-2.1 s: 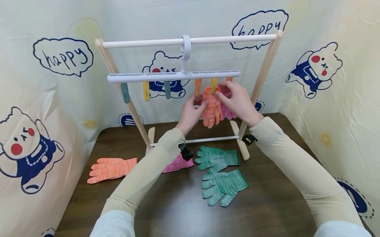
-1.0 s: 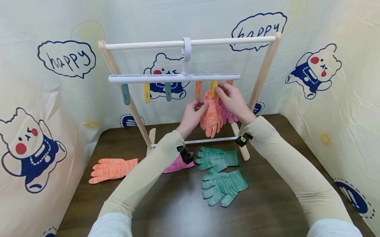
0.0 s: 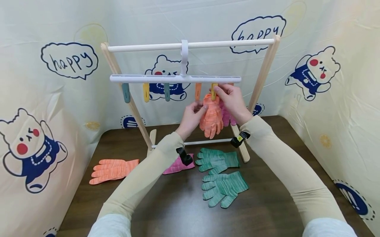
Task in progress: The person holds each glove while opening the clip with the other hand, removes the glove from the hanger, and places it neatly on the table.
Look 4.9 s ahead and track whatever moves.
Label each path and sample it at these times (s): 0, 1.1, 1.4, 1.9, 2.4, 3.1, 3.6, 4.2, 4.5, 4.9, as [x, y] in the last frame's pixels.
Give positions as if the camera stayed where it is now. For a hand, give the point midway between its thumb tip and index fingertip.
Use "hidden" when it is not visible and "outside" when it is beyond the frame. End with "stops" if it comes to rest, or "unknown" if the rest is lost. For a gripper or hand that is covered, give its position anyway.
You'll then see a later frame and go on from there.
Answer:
orange knit glove: [211, 116] [203, 124] [201, 126] [198, 130] [195, 133] [192, 134] [190, 137] [184, 143] [179, 147] [170, 153]
yellow clip: [214, 92] [214, 92] [215, 90] [215, 91] [209, 85] stops
left hand: [202, 105] [196, 115] [194, 118] [192, 121] [188, 125] [186, 127] [184, 130] [177, 134] [173, 139] [164, 145]
right hand: [208, 85] [209, 85] [211, 83] [213, 86] [215, 93] [216, 109] [220, 117] [222, 124] [223, 127] [225, 129]

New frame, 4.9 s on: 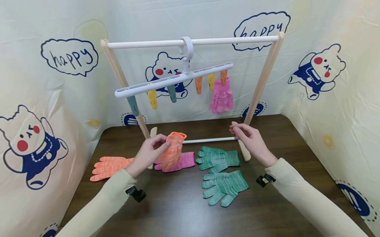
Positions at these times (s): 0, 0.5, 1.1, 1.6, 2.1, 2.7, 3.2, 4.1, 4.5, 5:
orange knit glove: [171, 151] [160, 158] [141, 169] [125, 184] [120, 187] [121, 188] [121, 189] [121, 189] [102, 192] [102, 192]
left hand: [165, 143] [153, 149] [138, 161] [129, 177] [124, 180] [124, 181] [122, 182] [123, 184] [135, 177] [152, 163]
right hand: [227, 128] [227, 131] [226, 132] [226, 134] [227, 135] [226, 136] [226, 137] [224, 139] [225, 136] [224, 129]

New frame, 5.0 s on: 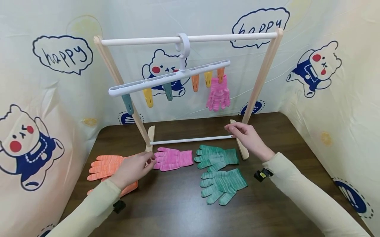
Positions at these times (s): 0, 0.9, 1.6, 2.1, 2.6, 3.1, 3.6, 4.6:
left hand: [149, 163] [171, 143] [183, 125] [189, 118] [194, 110] [199, 103] [203, 99] [208, 91]
right hand: [222, 128] [222, 118] [222, 105] [222, 97] [221, 92] [221, 86] [221, 78] [218, 74]

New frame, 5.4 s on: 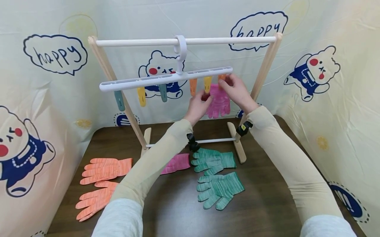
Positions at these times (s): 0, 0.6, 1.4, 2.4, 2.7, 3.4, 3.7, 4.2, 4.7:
pink knit glove: [218, 102] [222, 104] [222, 108] [221, 110] [219, 113] [212, 116] [209, 119] [206, 123] [204, 127]
orange clip: [222, 80] [225, 85] [225, 87] [226, 88] [226, 88] [228, 86] [228, 86] [230, 81] [230, 82]
left hand: [208, 95] [211, 96] [212, 99] [212, 101] [210, 103] [203, 109] [200, 111] [198, 115] [196, 119]
right hand: [215, 78] [218, 78] [217, 80] [218, 80] [219, 80] [220, 80] [220, 80] [221, 81] [219, 88]

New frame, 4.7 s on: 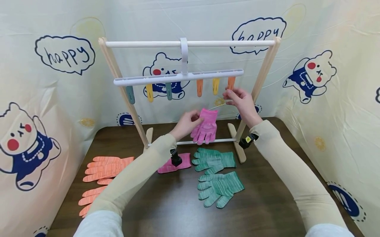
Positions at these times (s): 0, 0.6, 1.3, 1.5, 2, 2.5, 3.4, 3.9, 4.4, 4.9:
pink knit glove: [205, 126] [202, 130] [198, 135] [196, 136] [193, 140] [188, 147] [187, 153] [185, 156] [184, 160] [181, 165]
left hand: [198, 119] [196, 122] [191, 126] [190, 127] [187, 132] [182, 138] [181, 145] [180, 148] [179, 151] [178, 156]
right hand: [221, 89] [224, 100] [228, 111] [227, 115] [227, 120] [227, 126] [227, 131] [225, 136] [225, 140] [223, 142]

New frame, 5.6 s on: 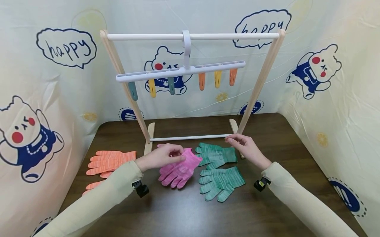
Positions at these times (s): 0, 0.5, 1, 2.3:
pink knit glove: [180, 169] [175, 180] [172, 185] [173, 185]
left hand: [178, 161] [177, 170] [177, 174] [178, 172]
right hand: [222, 139] [222, 140] [221, 142] [217, 151]

